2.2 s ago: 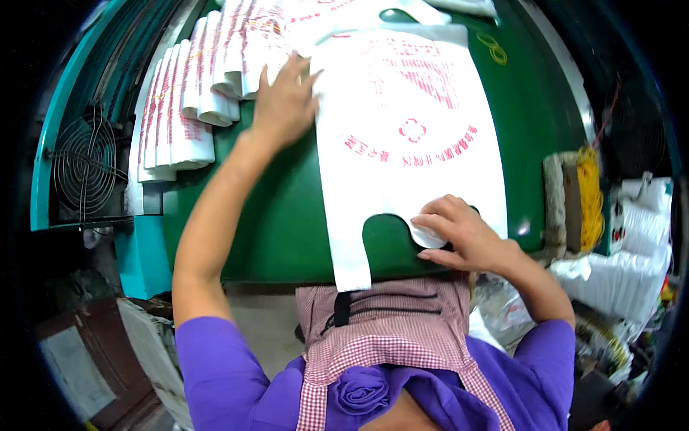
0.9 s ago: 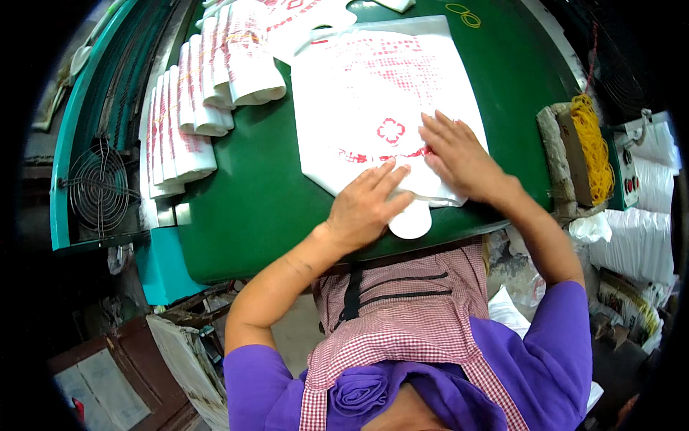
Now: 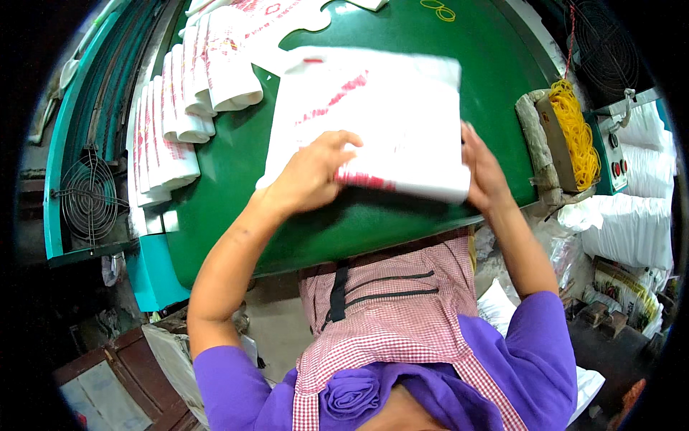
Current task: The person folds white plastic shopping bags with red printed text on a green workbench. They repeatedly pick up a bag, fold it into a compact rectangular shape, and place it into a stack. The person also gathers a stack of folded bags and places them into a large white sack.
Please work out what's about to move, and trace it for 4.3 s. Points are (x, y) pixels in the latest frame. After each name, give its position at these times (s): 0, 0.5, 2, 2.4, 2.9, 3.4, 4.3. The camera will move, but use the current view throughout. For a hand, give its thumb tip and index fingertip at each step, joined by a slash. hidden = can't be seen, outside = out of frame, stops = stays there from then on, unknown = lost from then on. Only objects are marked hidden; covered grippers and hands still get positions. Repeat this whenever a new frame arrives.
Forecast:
stack of white bags with red print: (371, 124) (354, 165) (370, 121) (367, 189) (267, 73) (208, 66) (245, 41)
stack of white bags with red print: (282, 22) (282, 22) (282, 22) (282, 22) (282, 22) (291, 15) (374, 129)
yellow rubber band: hidden hidden hidden (381, 63) (298, 65) hidden hidden
left hand: (340, 177)/(360, 164) (341, 172)/(363, 159) (278, 125)/(293, 106) (309, 195)/(306, 154) (280, 100)/(273, 77) (269, 84)/(257, 62) (301, 277)/(319, 237)
right hand: (462, 132)/(438, 121) (445, 171)/(415, 172) (329, 117)/(324, 102) (428, 116)/(391, 29) (304, 75)/(312, 43) (318, 25)/(315, 25) (473, 234)/(451, 205)

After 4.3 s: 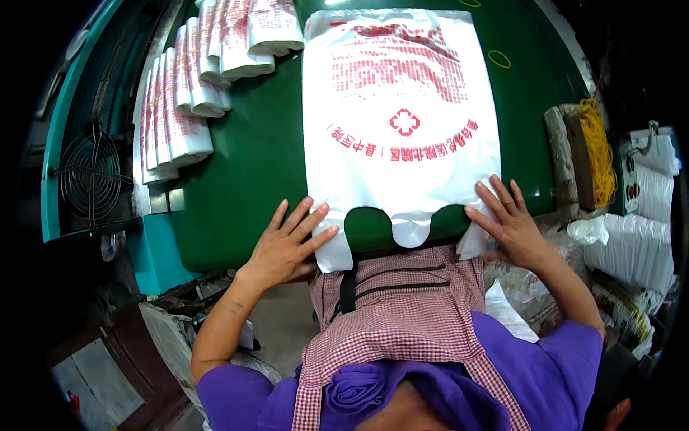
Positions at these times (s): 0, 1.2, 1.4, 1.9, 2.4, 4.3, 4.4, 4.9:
stack of white bags with red print: (401, 119) (391, 99) (393, 94) (401, 108) (387, 147) (351, 198) (313, 166) (354, 19)
yellow rubber band: (500, 59) (500, 59) (500, 59) (500, 59) (500, 59) (385, 112) (357, 203) hidden
left hand: (312, 264)/(336, 226) (388, 130)/(388, 128) (382, 132)/(388, 105) (358, 164)/(379, 151) (353, 155)/(376, 140) (350, 185)/(346, 143) (306, 151)/(294, 125) (215, 41)/(195, 38)
right hand: (488, 234)/(471, 204) (431, 143)/(426, 104) (417, 160)/(416, 120) (497, 122)/(464, 112) (462, 168)/(432, 163) (517, 133)/(500, 30) (424, 243)/(389, 220) (335, 0)/outside

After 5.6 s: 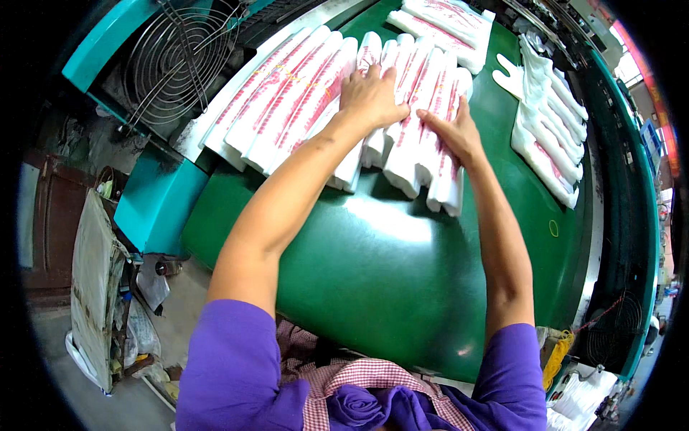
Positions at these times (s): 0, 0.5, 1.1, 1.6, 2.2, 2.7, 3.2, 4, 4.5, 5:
stack of white bags with red print: (431, 124) (428, 143) (403, 131) hidden hidden hidden hidden hidden hidden hidden
stack of white bags with red print: (450, 145) (447, 165) (424, 157) (460, 128) (460, 120) stops
stack of white bags with red print: hidden hidden hidden (544, 151) (550, 326) (455, 269) (469, 270) (474, 236) (476, 242) (431, 297)
row of folded bag bundles: (334, 108) (338, 124) (345, 120) (370, 101) (356, 97) stops
left hand: (402, 106)/(389, 66) (390, 122)/(379, 78) (392, 133)/(390, 86) (422, 194)/(450, 171) (458, 292)/(492, 246) (341, 297)/(348, 258) (367, 284)/(377, 283) (429, 236)/(434, 229) (418, 265)/(444, 262) (388, 300)/(409, 293)
right hand: (422, 114)/(462, 99) (419, 141)/(460, 120) (398, 135)/(439, 114) (544, 165)/(543, 159) (639, 295)/(647, 265) (454, 371)/(470, 340) (459, 360)/(461, 351) (434, 294)/(455, 262) (468, 334)/(463, 306) (457, 334)/(447, 320)

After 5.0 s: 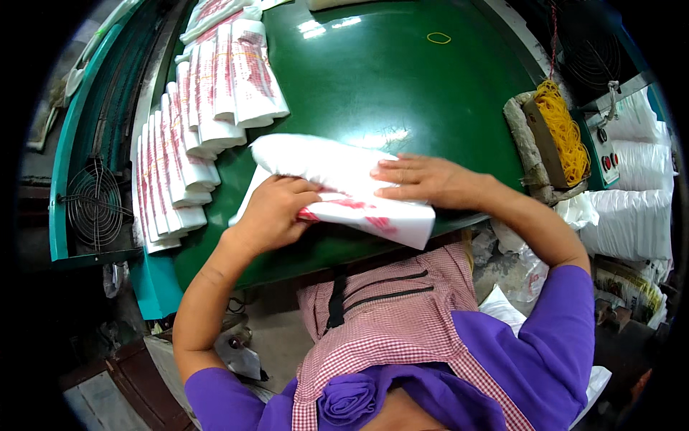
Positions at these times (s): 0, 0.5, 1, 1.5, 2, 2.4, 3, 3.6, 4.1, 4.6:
stack of white bags with red print: (339, 189) (351, 198) (358, 203) (289, 120) (281, 65) (236, 113) (289, 59) hidden hidden hidden
row of folded bag bundles: (199, 135) (199, 135) (199, 135) (199, 135) (199, 135) (199, 135) (220, 130) (230, 151) (304, 192) (305, 183)
yellow rubber band: (438, 38) (438, 38) (438, 38) (451, 66) (370, 62) (205, 99) hidden hidden hidden hidden
left hand: (305, 220)/(317, 202) (332, 235)/(339, 211) (357, 211)/(352, 178) (276, 129)/(284, 120) (250, 79)/(276, 71) (234, 105)/(231, 92) (223, 93)/(208, 82) (175, 168)/(157, 169) (240, 227)/(206, 201) (239, 181)/(234, 163)
right hand: (410, 195)/(378, 192) (411, 233)/(402, 187) (426, 62)/(428, 55) (442, 69)/(450, 70) (310, 53)/(305, 45) (227, 104)/(207, 84) (261, 61)/(290, 34) (237, 109)/(252, 62) (338, 134)/(356, 83) (329, 141)/(363, 96)

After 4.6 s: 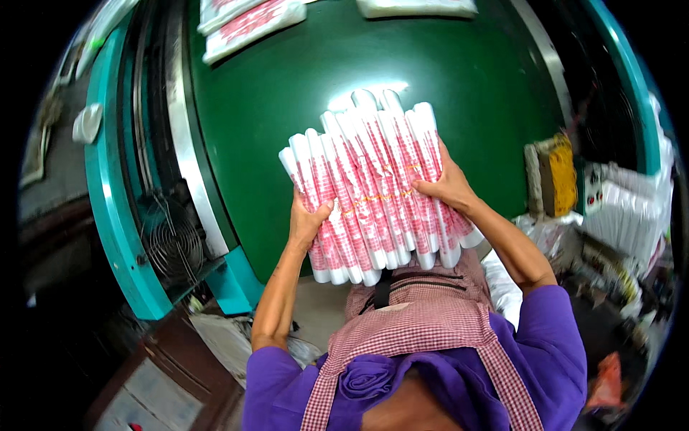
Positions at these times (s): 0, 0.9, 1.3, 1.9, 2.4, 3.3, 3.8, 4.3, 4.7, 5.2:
row of folded bag bundles: (375, 192) (467, 249) (407, 312) (403, 268) (415, 267) (412, 295) (429, 294) stops
large white woven sack: (504, 282) (504, 282) (504, 282) (504, 282) (504, 282) (447, 254) (451, 263) (460, 283) (439, 248) (444, 271)
left hand: (331, 202)/(312, 178) (414, 160)/(443, 116) (430, 291)/(455, 282) (435, 241)/(435, 234) (440, 235)/(441, 228) (405, 235)/(414, 224) (393, 243)/(414, 231) (414, 303)/(428, 311) (387, 302)/(393, 313) (399, 294)/(405, 299)
right hand: (414, 182)/(431, 132) (446, 297)/(505, 296) (382, 358)/(399, 362) (416, 299)/(420, 297) (440, 281)/(445, 280) (437, 253)/(448, 250) (399, 236)/(413, 227) (401, 321)/(405, 323) (402, 303)/(405, 296) (416, 335)/(410, 333)

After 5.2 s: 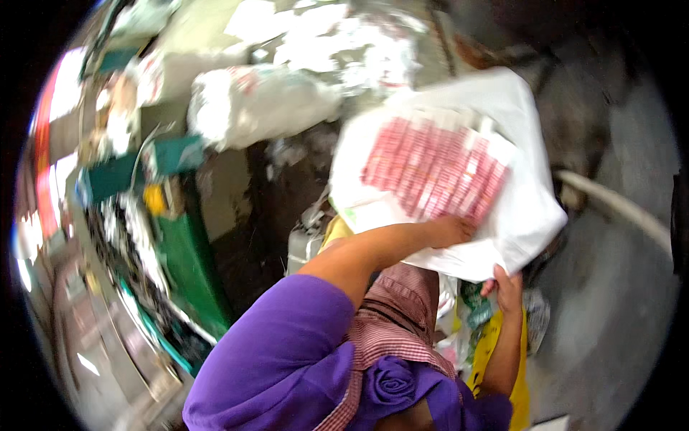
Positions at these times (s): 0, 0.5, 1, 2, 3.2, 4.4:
large white woven sack: (447, 172) (382, 171) hidden hidden hidden hidden
large pile of unfolded white bags: (135, 232) (135, 232) (135, 232) (135, 232) (157, 219) (147, 220)
left hand: (453, 241)/(465, 239) (283, 230)/(290, 212) (214, 248)/(214, 243) (178, 265)/(189, 258) (172, 255)/(177, 250) (158, 283)/(161, 279)
right hand: (498, 266)/(492, 269) (417, 161)/(427, 128) (200, 171)/(197, 166) (154, 232)/(149, 228) (151, 198)/(150, 198) (153, 265)/(141, 272)

